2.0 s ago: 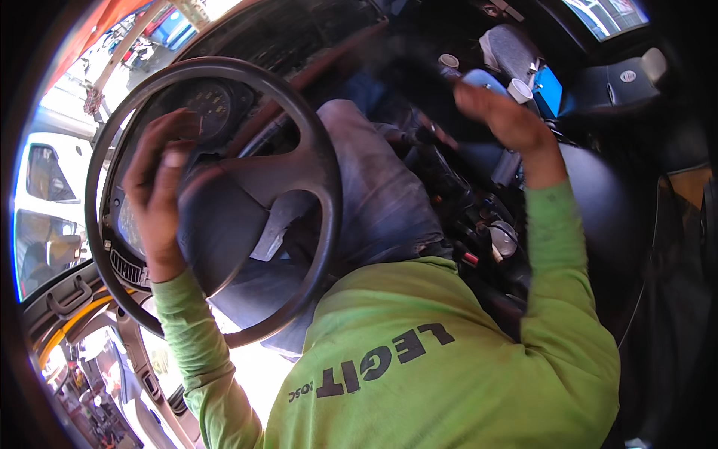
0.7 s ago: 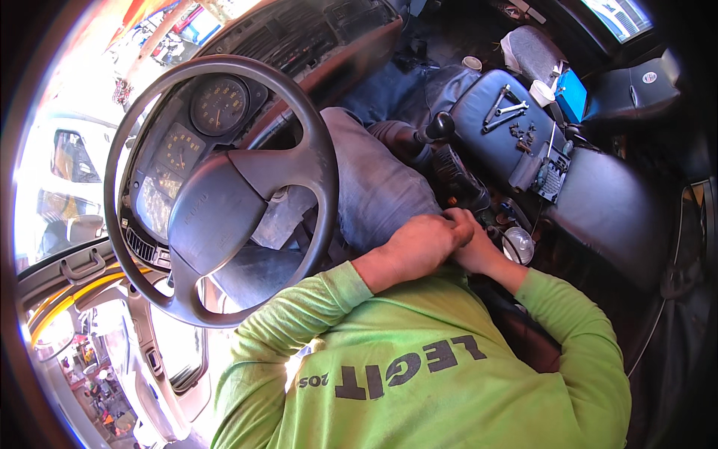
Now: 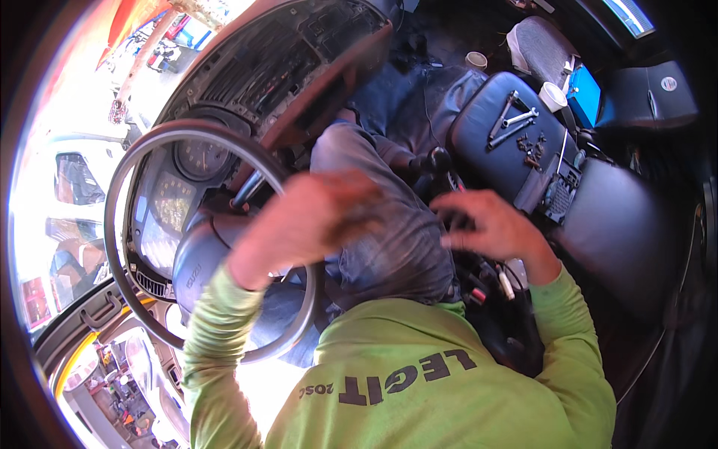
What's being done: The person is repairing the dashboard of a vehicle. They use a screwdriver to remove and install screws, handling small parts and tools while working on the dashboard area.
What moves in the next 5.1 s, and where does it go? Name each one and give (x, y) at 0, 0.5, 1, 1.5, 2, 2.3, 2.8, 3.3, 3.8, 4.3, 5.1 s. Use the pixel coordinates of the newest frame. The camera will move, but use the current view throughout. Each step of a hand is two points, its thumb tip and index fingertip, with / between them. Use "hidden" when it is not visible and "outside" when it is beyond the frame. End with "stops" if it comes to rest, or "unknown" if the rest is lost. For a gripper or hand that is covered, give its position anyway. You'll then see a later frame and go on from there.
left hand: (365, 229)/(375, 205) (191, 118)/(194, 114) (198, 129)/(196, 129) (193, 134)/(189, 136) (190, 136)/(186, 139) (273, 83)/(287, 60) (348, 41)/(363, 23) (348, 42)/(360, 24) (353, 43)/(362, 25) (350, 29)/(361, 20) (369, 25)/(359, 17)
right hand: (447, 243)/(438, 209) (366, 41)/(372, 34) (357, 47)/(362, 38) (361, 39)/(363, 32) (367, 27)/(387, 13) (368, 27)/(388, 17) (383, 36)/(390, 28) (406, 83)/(410, 68) (410, 88)/(412, 73) (410, 91)/(411, 77) (403, 84)/(410, 81)

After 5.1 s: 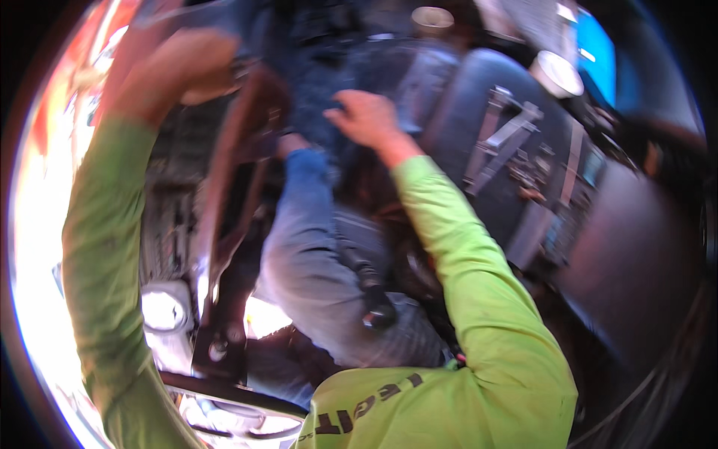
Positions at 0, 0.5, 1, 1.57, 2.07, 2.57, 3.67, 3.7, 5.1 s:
long screwdriver with blue and black handle: (565, 200) (565, 200) (565, 200) (565, 200) (565, 200) (565, 200) (574, 194) (566, 183) (444, 200)
small metal screw: hidden hidden hidden hidden (561, 174) (455, 237) (425, 200) (422, 198) (316, 143)
left hand: (226, 81)/(209, 74) (270, 121)/(260, 118) (332, 192)/(311, 176) (345, 226)/(331, 202) (362, 219)/(352, 198) (442, 228)/(446, 231) (417, 206)/(425, 188) (414, 206)/(423, 187) (304, 148)/(312, 136)
right hand: (330, 113)/(340, 100) (249, 187)/(271, 156) (440, 226)/(443, 208) (511, 174)/(514, 168) (554, 178)/(552, 176) (462, 254)/(471, 243) (572, 227)/(569, 198) (566, 233)/(563, 201) (496, 253)/(486, 229)

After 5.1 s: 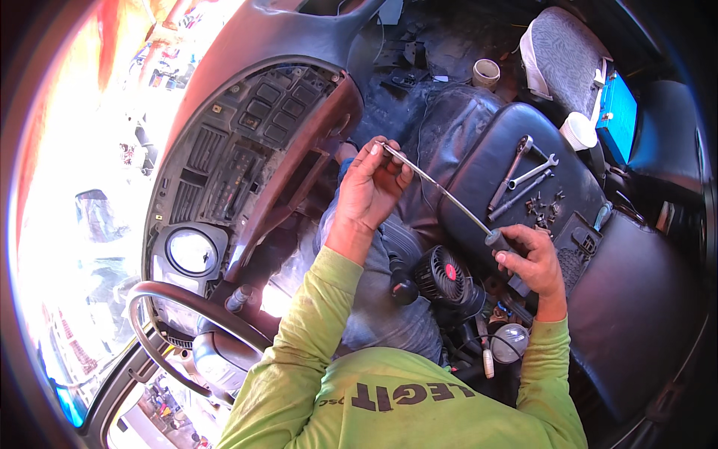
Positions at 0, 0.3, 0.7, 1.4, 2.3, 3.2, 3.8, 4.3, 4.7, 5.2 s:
long screwdriver with blue and black handle: (467, 210) (468, 203) (461, 212) (510, 236) (632, 193) (606, 185) (606, 185) (592, 185) (586, 183) (585, 185)
small metal screw: (381, 145) (379, 141) (379, 139) (363, 135) hidden hidden hidden hidden hidden hidden
left hand: (372, 146)/(380, 140) (371, 144)/(378, 135) (373, 144)/(381, 136) (352, 136)/(363, 132) (498, 216)/(499, 210) (517, 210)/(521, 199) (513, 197)/(517, 181) (510, 200)/(515, 184) (516, 201)/(523, 190) (510, 212)/(517, 197)
right hand: (501, 260)/(496, 241) (505, 248)/(509, 220) (500, 265)/(503, 237) (481, 273)/(484, 249) (628, 212)/(637, 204) (595, 204)/(604, 197) (596, 206)/(604, 195) (583, 207)/(593, 198) stops

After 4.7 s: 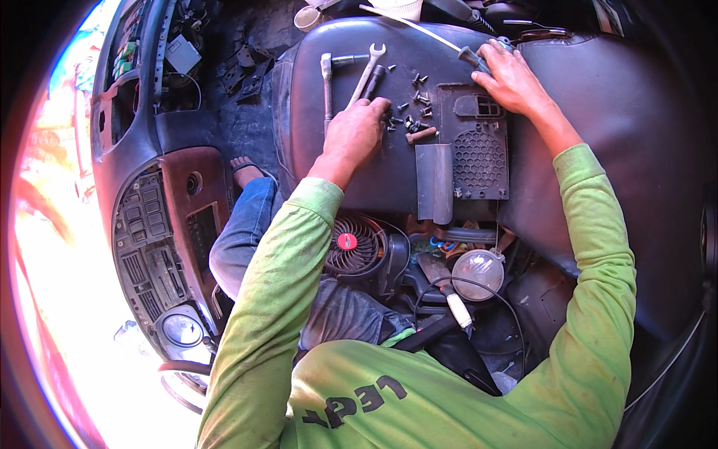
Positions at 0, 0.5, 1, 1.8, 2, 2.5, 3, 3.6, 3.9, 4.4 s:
left hand: (378, 122)/(381, 105) (376, 139)/(374, 119) (377, 126)/(376, 103) (375, 128)/(371, 104) (379, 131)/(376, 109) (398, 89)/(401, 65) (395, 120)/(407, 111) (401, 124)/(401, 116) (392, 119)/(389, 109) (409, 106)/(406, 94)
right hand: (475, 72)/(484, 53) (475, 73)/(482, 55) (475, 82)/(479, 63) stops

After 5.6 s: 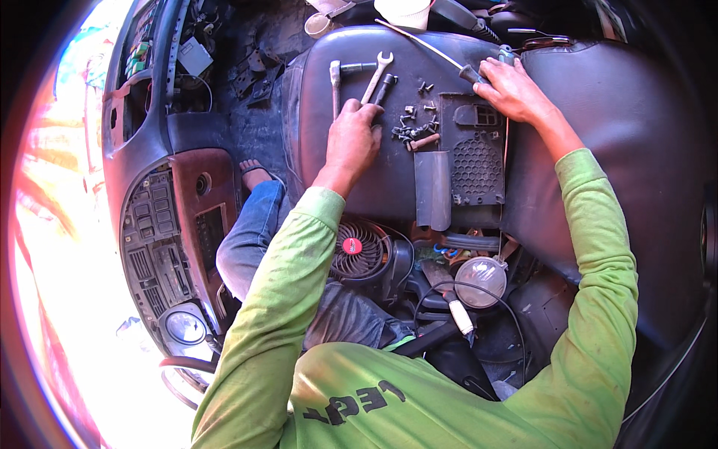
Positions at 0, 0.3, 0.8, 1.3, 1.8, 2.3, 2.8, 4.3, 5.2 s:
long screwdriver with blue and black handle: (447, 58) (446, 58) (439, 50) (443, 41) (444, 39) (448, 41) (460, 34) (448, 18) (406, 69)
small dark screw: hidden hidden hidden hidden hidden (257, 137) (253, 156) hidden (306, 134)
left hand: (376, 128)/(379, 112) (366, 125)/(372, 106) (382, 118)/(385, 107) (429, 92)/(430, 88) (425, 105)/(426, 92) (243, 145)/(255, 133) (244, 163)/(251, 150) (396, 148)/(395, 140) (297, 138)/(305, 132)
right hand: (477, 85)/(487, 77) (477, 86)/(488, 79) (469, 74)/(482, 65) (473, 58)/(482, 52) (478, 57)/(488, 53) (481, 58)/(491, 53) (494, 48)/(509, 44) (499, 30)/(514, 22) (481, 75)/(492, 56)

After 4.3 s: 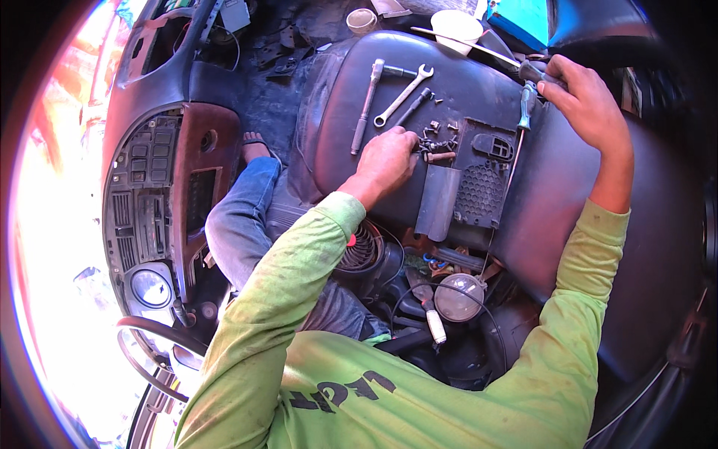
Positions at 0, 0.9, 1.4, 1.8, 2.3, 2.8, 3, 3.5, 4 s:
long screwdriver with blue and black handle: (501, 57) (460, 90) (429, 106) (416, 102) (397, 108) (386, 105) (394, 105) (393, 101) (349, 84)
small dark screw: hidden (334, 118) (307, 108) (300, 104) (287, 101) (279, 100) (285, 102) (280, 103) (241, 100)
left hand: (411, 155)/(412, 148) (324, 120)/(332, 117) (294, 107)/(305, 110) (286, 104)/(296, 107) (275, 102)/(284, 100) (266, 104)/(278, 99) (272, 105)/(282, 101) (268, 106)/(277, 103) (230, 108)/(240, 101)
right hand: (542, 81)/(554, 78) (523, 116)/(533, 103) (501, 128)/(507, 108) (491, 124)/(497, 107) (464, 128)/(470, 115) (451, 128)/(456, 109) (463, 129)/(464, 100) (463, 121)/(458, 93) (446, 108)/(433, 70)

